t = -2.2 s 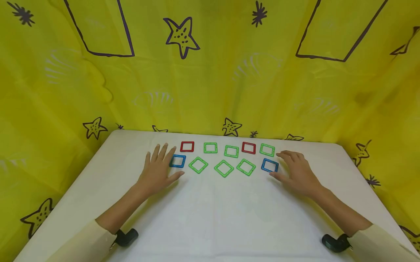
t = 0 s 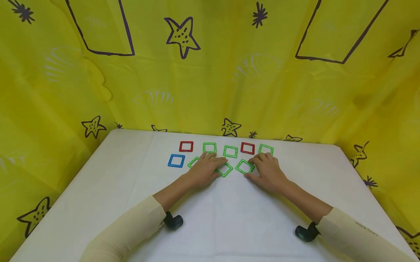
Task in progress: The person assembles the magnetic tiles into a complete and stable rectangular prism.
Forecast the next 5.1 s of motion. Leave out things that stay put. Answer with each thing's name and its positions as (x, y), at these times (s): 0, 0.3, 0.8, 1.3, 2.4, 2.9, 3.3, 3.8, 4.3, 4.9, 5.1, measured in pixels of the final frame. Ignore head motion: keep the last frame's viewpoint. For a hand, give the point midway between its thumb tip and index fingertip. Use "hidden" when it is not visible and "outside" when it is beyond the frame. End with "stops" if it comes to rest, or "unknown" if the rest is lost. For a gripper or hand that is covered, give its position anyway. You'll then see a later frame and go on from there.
green square magnetic tile: (245, 167) (244, 168) (242, 170) (238, 170) stops
left hand: (228, 167) (226, 167) (225, 168) (225, 169) (214, 163) (202, 164) (202, 165) (204, 166) (204, 168) (205, 165) (206, 165)
right hand: (250, 168) (249, 169) (247, 169) (242, 170) (238, 170) stops

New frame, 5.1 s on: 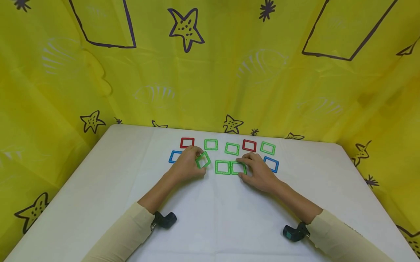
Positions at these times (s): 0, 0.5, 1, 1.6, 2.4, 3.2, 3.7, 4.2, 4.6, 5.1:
green square magnetic tile: (203, 160) (205, 159) (208, 159) (210, 159) (213, 160) stops
left hand: (207, 162) (210, 161) (213, 161) (214, 159) (217, 161) stops

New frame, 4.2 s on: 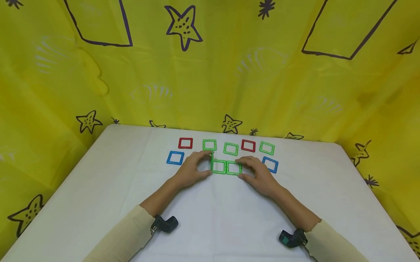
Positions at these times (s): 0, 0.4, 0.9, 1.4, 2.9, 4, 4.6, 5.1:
blue square magnetic tile: (270, 164) (270, 164) (270, 164) (270, 164) (268, 161) (250, 163) (242, 163) (236, 164)
right hand: (240, 169) (240, 169) (244, 165) (264, 159) (275, 162) (259, 163) (252, 163) (245, 165)

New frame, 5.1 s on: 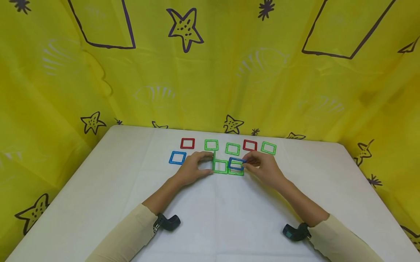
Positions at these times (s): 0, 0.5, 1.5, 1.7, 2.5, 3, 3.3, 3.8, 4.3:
blue square magnetic tile: (237, 164) (230, 165) (223, 167) stops
right hand: (247, 164) (239, 166) (232, 167) stops

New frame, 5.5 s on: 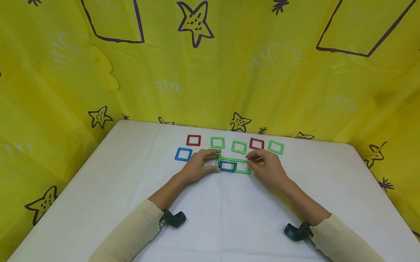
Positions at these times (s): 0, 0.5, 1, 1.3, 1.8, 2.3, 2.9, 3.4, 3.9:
green square magnetic tile: (276, 147) (276, 147) (276, 147) (276, 147) (276, 147) (277, 147) (277, 148) (273, 149) (268, 153)
right hand: (251, 161) (270, 149) (278, 148) (280, 146) (282, 146) (282, 148) (286, 147) (284, 148) (279, 151)

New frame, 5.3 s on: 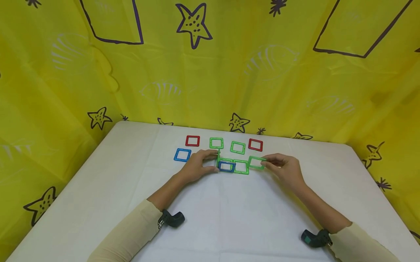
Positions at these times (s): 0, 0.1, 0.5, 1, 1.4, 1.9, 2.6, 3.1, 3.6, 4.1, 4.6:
green square magnetic tile: (241, 167) (241, 167) (241, 167) (241, 167) (241, 167) (241, 167) (241, 167) (241, 166) (240, 170) (235, 179) (229, 183)
blue square magnetic tile: (227, 167) (227, 167) (227, 167) (227, 167) (227, 167) (227, 167) (227, 167) (227, 166) (224, 167) (220, 165) (218, 168)
green square magnetic tile: (257, 163) (255, 164) (253, 166) (250, 167) (248, 168) (244, 168) (244, 168) (244, 169) (241, 172) (231, 180) (221, 183)
right hand: (266, 162) (266, 163) (262, 164) (259, 165) (257, 166) (253, 167) (252, 168) (250, 173) (245, 178) (236, 186) (227, 192)

